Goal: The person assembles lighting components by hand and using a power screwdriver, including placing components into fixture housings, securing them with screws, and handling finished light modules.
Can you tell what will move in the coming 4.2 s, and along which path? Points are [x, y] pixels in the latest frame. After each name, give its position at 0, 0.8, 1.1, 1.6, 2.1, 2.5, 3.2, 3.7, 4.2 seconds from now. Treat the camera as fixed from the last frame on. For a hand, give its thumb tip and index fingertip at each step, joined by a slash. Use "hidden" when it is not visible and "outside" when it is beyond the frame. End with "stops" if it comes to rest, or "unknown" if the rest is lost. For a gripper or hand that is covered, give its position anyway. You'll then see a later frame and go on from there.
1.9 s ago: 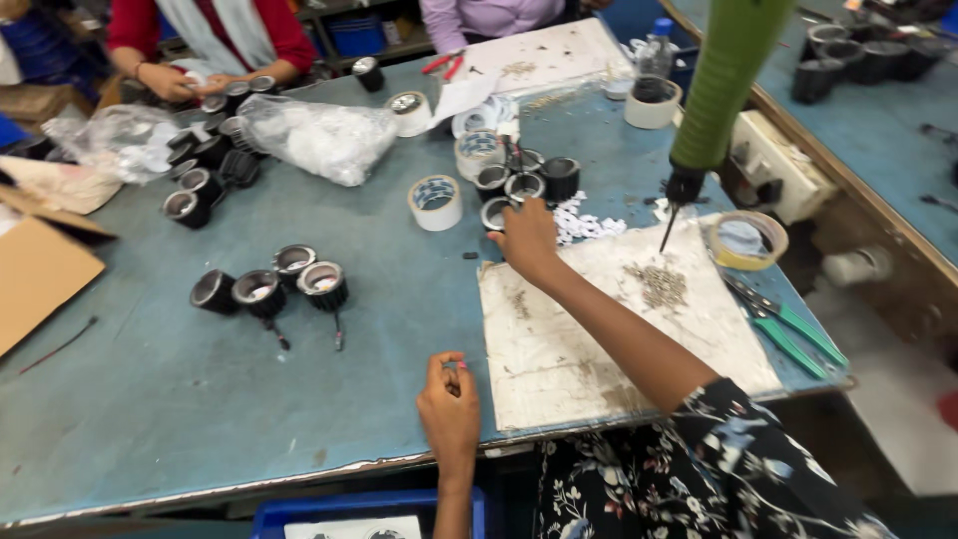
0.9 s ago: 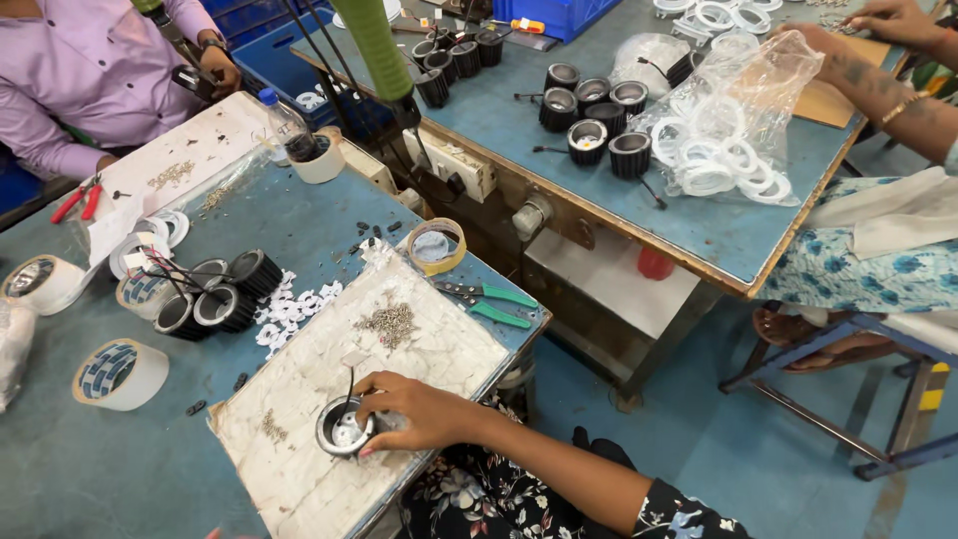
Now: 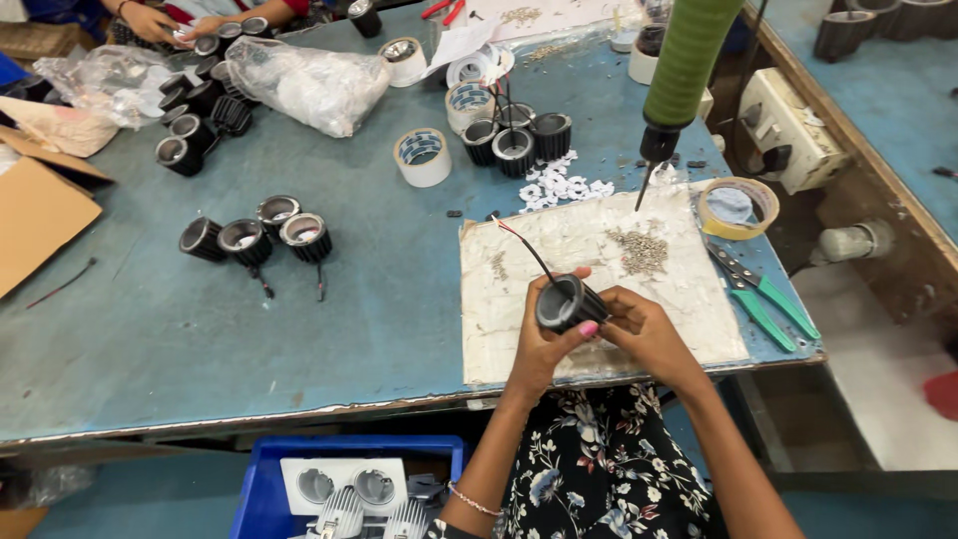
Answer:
black finned light housing with wire: [570, 305] [533, 317] [544, 333] [597, 407] [593, 365] [604, 373] [594, 369] [589, 364] [586, 345]
left hand: [595, 329]/[569, 278] [533, 319]/[532, 288] [548, 335]/[540, 307] [647, 434]/[580, 364] [625, 401]/[591, 328] [620, 397]/[590, 333] [620, 394]/[585, 332] [622, 392]/[583, 323] [621, 377]/[580, 308]
right hand: [597, 328]/[591, 310] [596, 346]/[597, 349] [596, 383]/[598, 384] [624, 434]/[614, 396] [653, 383]/[645, 365] [606, 383]/[609, 366] [608, 381]/[601, 359] [610, 365]/[597, 354] [602, 332]/[602, 315]

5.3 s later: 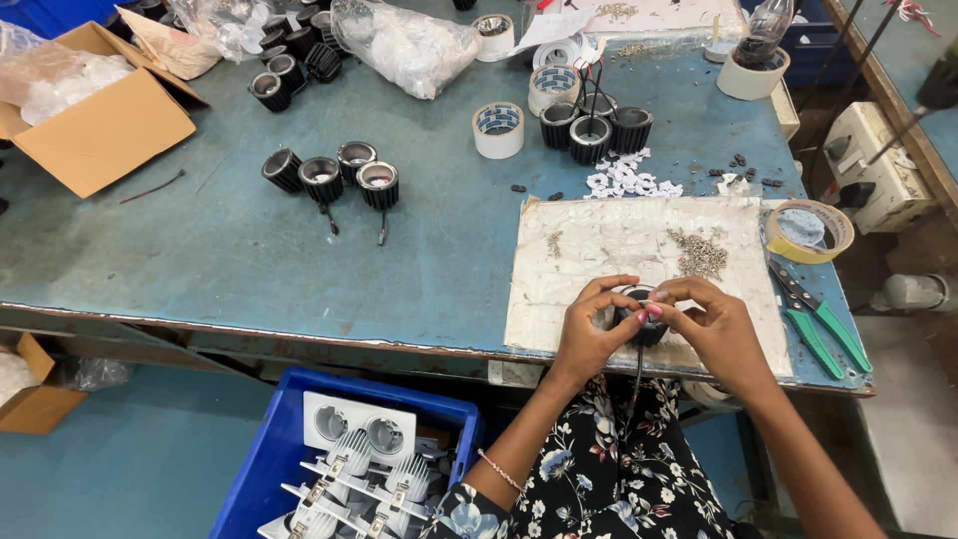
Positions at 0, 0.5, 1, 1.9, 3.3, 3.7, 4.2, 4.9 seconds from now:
small white square LED chip: [641, 304] [642, 311] [633, 309] [658, 318] [655, 318] [649, 318] stops
left hand: [642, 317]/[640, 313] [635, 320]/[627, 317] [628, 317]/[618, 301] [646, 326]/[648, 316] [647, 328]/[649, 313] [640, 328]/[644, 313] stops
right hand: [655, 315]/[650, 302] [655, 321]/[657, 309] [646, 319]/[654, 310] [695, 313]/[692, 299] [842, 234]/[827, 223] [846, 212]/[841, 208] [856, 216]/[848, 216] [847, 212]/[835, 212]

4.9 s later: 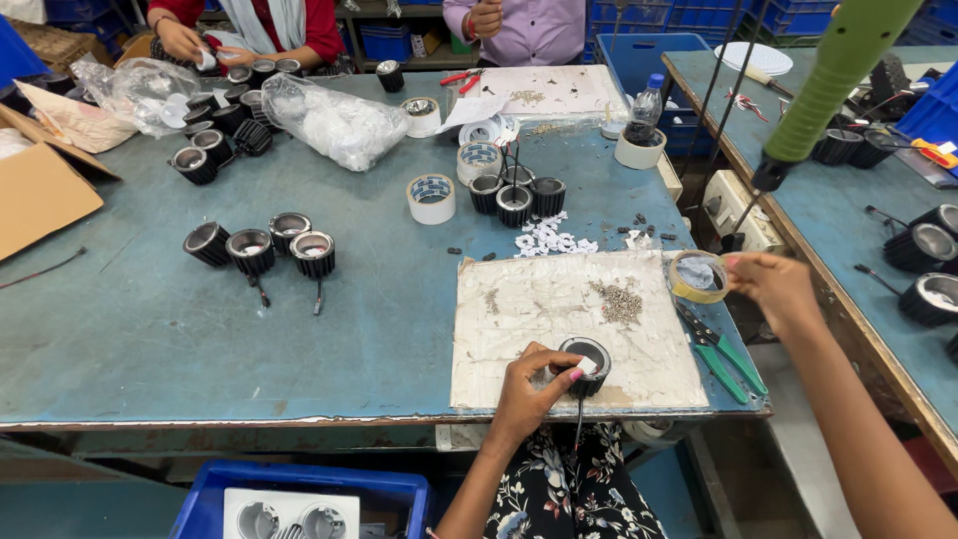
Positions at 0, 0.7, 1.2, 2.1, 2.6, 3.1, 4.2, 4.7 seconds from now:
thin metal applicator stick: [714, 262] [616, 361] [600, 375] [612, 359] [613, 366] [609, 374] [605, 351] [612, 368]
right hand: [735, 262]/[727, 262] [640, 374]/[638, 361] [624, 395]/[616, 379] [626, 370]/[622, 358] [633, 375]/[631, 363] [630, 384]/[628, 373] [625, 359]/[623, 351] [633, 376]/[631, 366]

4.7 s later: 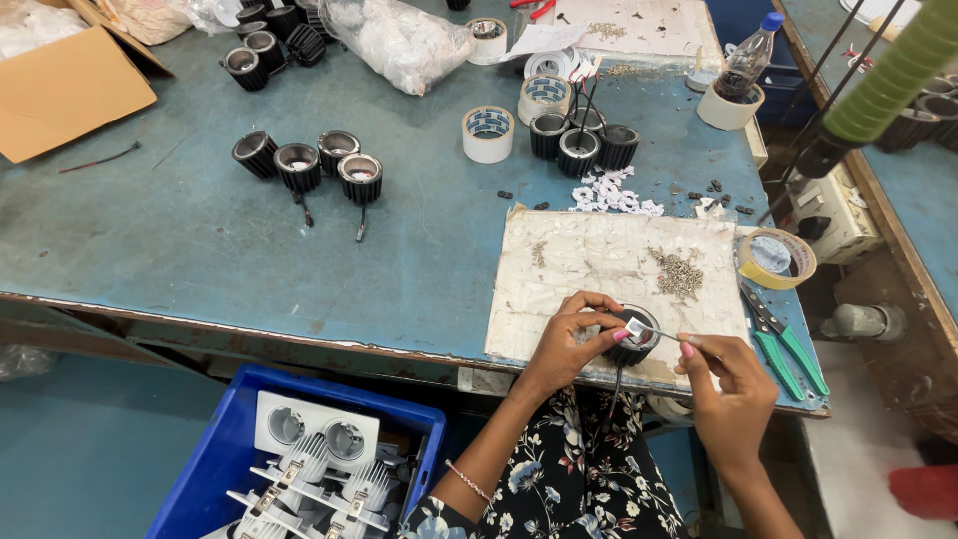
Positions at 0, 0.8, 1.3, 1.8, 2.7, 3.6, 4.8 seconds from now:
black finned light housing with wire: [632, 335] [632, 335] [632, 335] [632, 335] [632, 335] [630, 359] [629, 364]
small white square LED chip: [635, 328] [633, 329] [637, 332] [638, 332] [634, 360] [634, 355] hidden
thin metal applicator stick: [665, 335] [745, 294] hidden hidden hidden hidden hidden
left hand: [622, 338]/[626, 330] [622, 339]/[625, 332] [629, 343]/[630, 335] [628, 343]/[629, 335] [627, 368]/[624, 361] [632, 373]/[630, 361] [654, 405]/[637, 366]
right hand: [687, 348]/[687, 337] [768, 301]/[757, 296] [781, 285]/[789, 278] [740, 338]/[715, 326] [649, 376]/[650, 361] [646, 361]/[647, 358] [645, 370]/[647, 365]

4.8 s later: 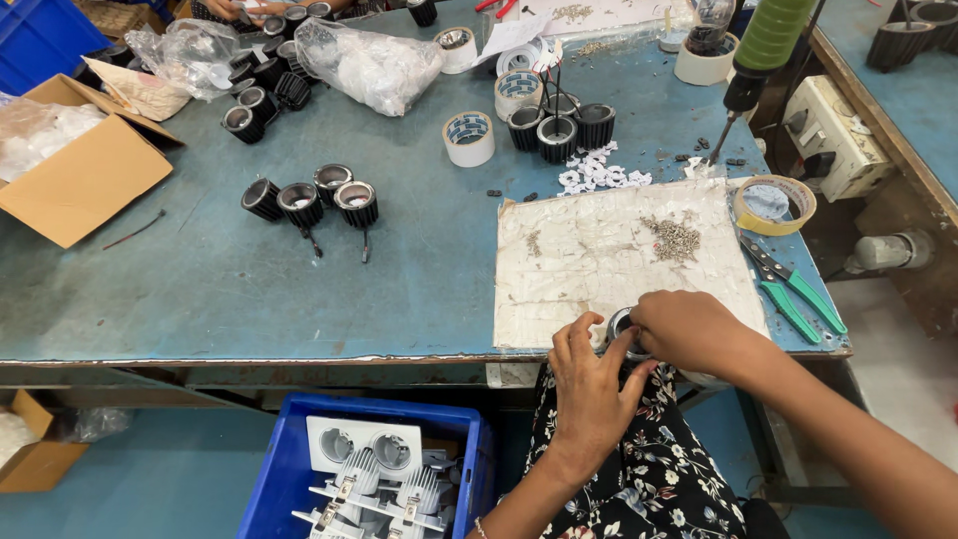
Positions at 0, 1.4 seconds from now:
right hand: [647, 336]/[649, 331] [672, 364]/[631, 330]

